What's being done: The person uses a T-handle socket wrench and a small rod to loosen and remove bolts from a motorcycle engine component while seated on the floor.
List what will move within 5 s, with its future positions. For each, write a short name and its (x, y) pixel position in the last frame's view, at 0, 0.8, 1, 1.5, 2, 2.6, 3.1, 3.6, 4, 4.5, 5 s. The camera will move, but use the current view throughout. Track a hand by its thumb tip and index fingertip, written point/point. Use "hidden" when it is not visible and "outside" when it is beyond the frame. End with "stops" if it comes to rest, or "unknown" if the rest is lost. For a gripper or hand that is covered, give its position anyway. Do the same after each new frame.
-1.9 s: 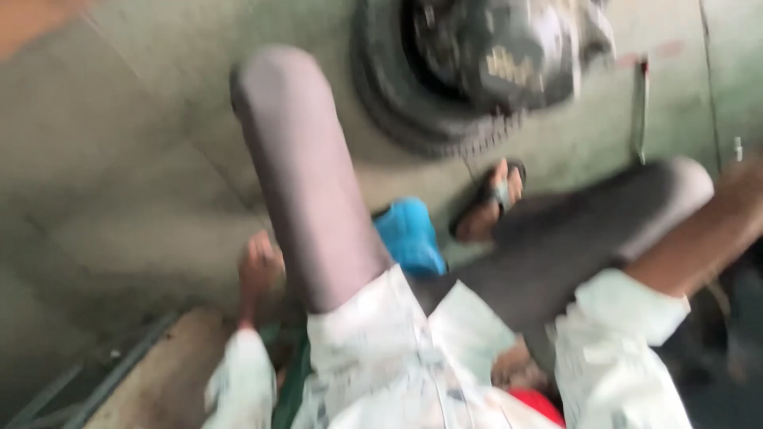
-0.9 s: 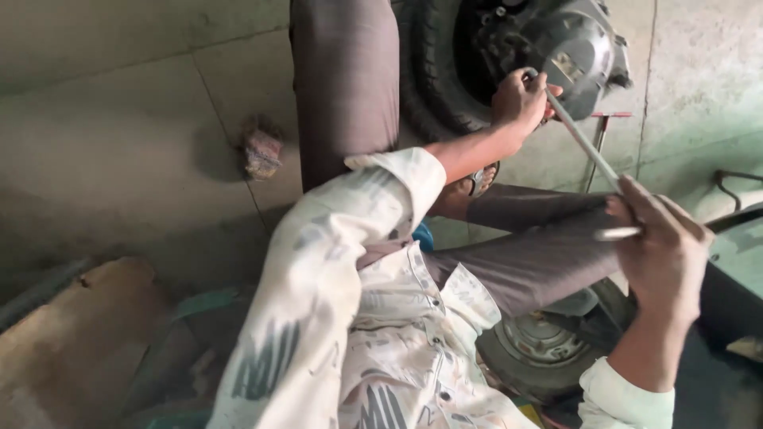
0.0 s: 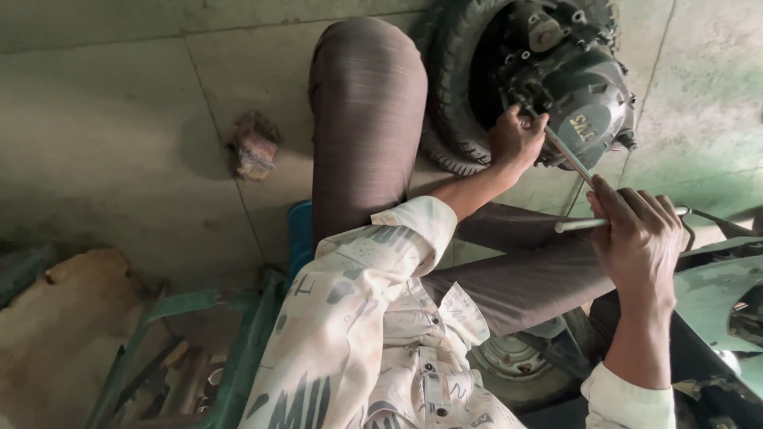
silver T-handle socket wrench: (577, 164) (456, 199) (500, 171) (533, 118) (534, 136) (649, 127) (617, 94) (618, 94) (616, 97) (613, 99) (624, 98)
left hand: (547, 115)/(519, 105) (459, 146)/(463, 129) (512, 140)/(513, 119) (514, 110)/(510, 105) (507, 117)/(507, 108) (642, 113)/(664, 90) (570, 112)/(594, 85) (580, 104)/(593, 86) (591, 103)/(588, 91) (597, 104)/(594, 88) (586, 103)/(593, 79)
right hand: (597, 197)/(596, 184) (491, 207)/(495, 191) (517, 173)/(535, 162) (606, 134)/(622, 125) (630, 146)/(651, 131) (692, 123)/(714, 100) (670, 93)/(701, 46) (674, 83)/(706, 30) (679, 79)/(705, 25) (673, 83)/(693, 32) (703, 99)/(733, 48)

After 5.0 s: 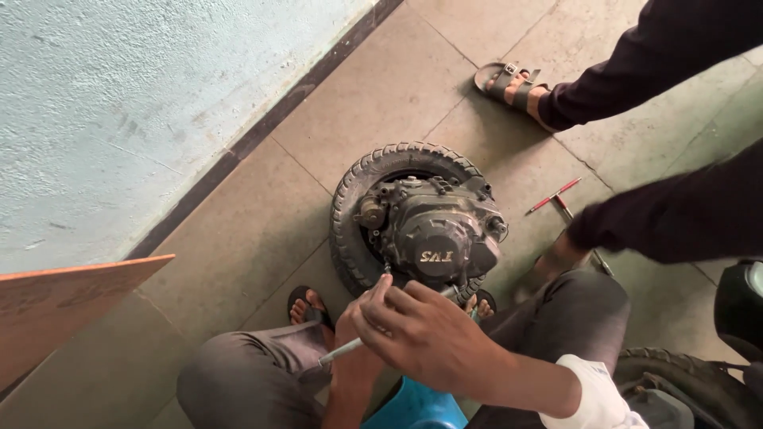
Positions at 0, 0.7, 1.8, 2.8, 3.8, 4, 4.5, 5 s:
silver T-handle socket wrench: (372, 335) (408, 333) (410, 324) (422, 319) (433, 300) (430, 310) stops
left hand: (393, 304)/(387, 280) (400, 304)/(401, 292) (394, 295)/(400, 280) (410, 283)/(411, 266) (418, 284)/(420, 269) (416, 285)/(420, 271) (416, 285)/(419, 268) (423, 283)/(419, 266)
right hand: (382, 342)/(360, 308) (425, 374)/(399, 346) (429, 364)/(421, 348) (429, 357)/(430, 339) (441, 337)/(441, 323) (446, 357)/(439, 348) (450, 361)/(412, 353) (435, 354)/(432, 327)

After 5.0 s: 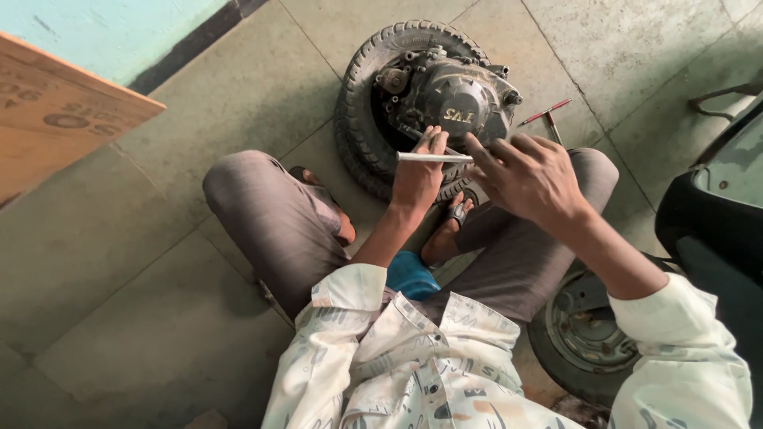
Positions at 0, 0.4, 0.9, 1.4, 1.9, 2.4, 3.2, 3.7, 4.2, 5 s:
left hand: (440, 151)/(442, 132) (438, 155)/(441, 135) (443, 155)/(446, 138) (450, 151)/(450, 135) (450, 150)/(454, 126) (449, 146)/(453, 121) (447, 157)/(452, 140) stops
right hand: (467, 170)/(470, 144) (474, 160)/(489, 155) (476, 161)/(491, 153) (473, 148)/(485, 116) (461, 145)/(479, 161) (462, 166)/(454, 145) (463, 175)/(470, 166) (458, 174)/(467, 163) (465, 178)/(474, 164) (470, 168)/(469, 150)

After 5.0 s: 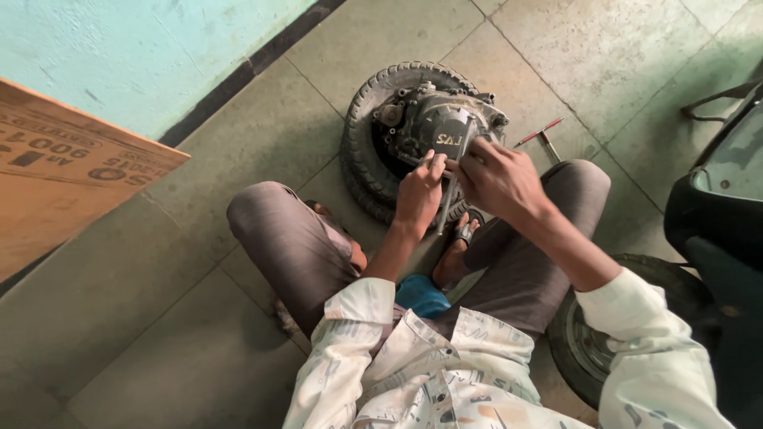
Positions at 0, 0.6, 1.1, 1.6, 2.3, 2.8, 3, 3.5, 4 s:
silver T-handle socket wrench: (452, 167) (452, 169) (447, 170) (450, 166) (443, 155) (444, 154) (447, 149) (455, 146) (448, 145)
left hand: (434, 169)/(438, 154) (436, 165)/(439, 153) (434, 164)/(436, 149) (435, 162)/(437, 148) (434, 154)/(436, 148) (432, 153)/(434, 141) (435, 154)/(436, 133) (444, 154)/(445, 132) (439, 153)/(439, 130)
right hand: (458, 175)/(455, 159) (467, 177)/(463, 153) (455, 185)/(461, 167) (452, 177)/(462, 157) (447, 164)/(452, 156) (445, 159)/(456, 152) (462, 152)/(460, 146) (457, 150)/(464, 145) (449, 153)/(468, 156)

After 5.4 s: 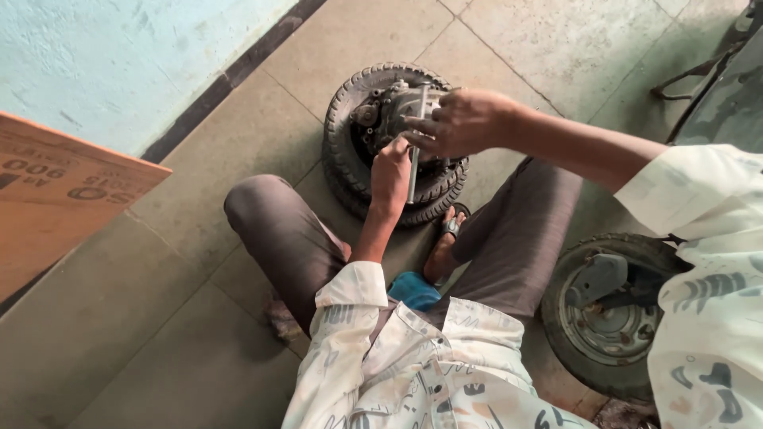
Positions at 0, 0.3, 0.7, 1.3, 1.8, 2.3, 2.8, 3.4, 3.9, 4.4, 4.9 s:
left hand: (404, 147)/(408, 141) (405, 148)/(411, 142) (404, 140)/(408, 137) (407, 139)/(412, 138) (416, 141)/(407, 119) (412, 144)/(412, 122) (416, 142)/(412, 122) (415, 141)/(411, 123) (414, 147)/(411, 125) (415, 143)/(412, 123) (421, 141)/(415, 126)
right hand: (426, 147)/(407, 128) (415, 137)/(440, 126) (413, 150)/(441, 136) (415, 152)/(449, 139) (409, 140)/(413, 139) (430, 131)/(410, 131) (417, 151)/(446, 153) (429, 139)/(404, 146) (425, 142)/(419, 139) (422, 142)/(430, 141) (422, 155)/(423, 147)

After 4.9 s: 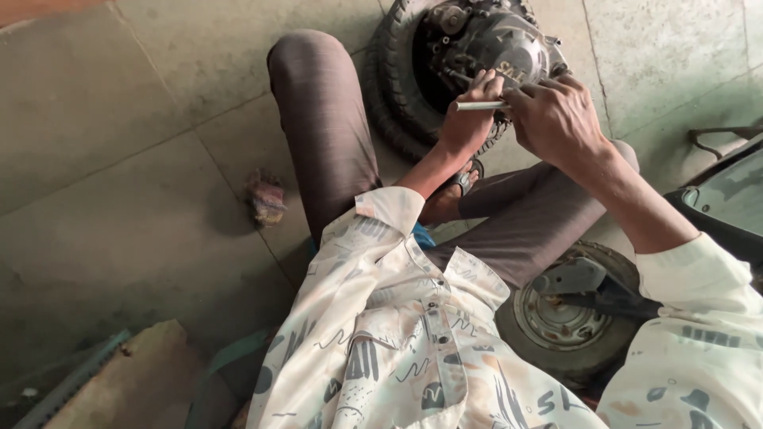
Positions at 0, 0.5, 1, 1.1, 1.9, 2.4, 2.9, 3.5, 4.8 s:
left hand: (494, 94)/(498, 75) (496, 104)/(499, 79) (490, 109)/(498, 85) (490, 108)/(498, 85) (494, 103)/(498, 87) (492, 105)/(501, 83) (486, 100)/(495, 75) (482, 106)/(491, 81) (491, 107)/(494, 89)
right hand: (509, 109)/(514, 101) (519, 119)/(511, 106) (516, 126)/(500, 108) (515, 125)/(500, 109) (513, 124)/(499, 110) (510, 112)/(497, 104) (503, 103)/(509, 89) (488, 102)/(506, 116) (502, 98)/(500, 96)

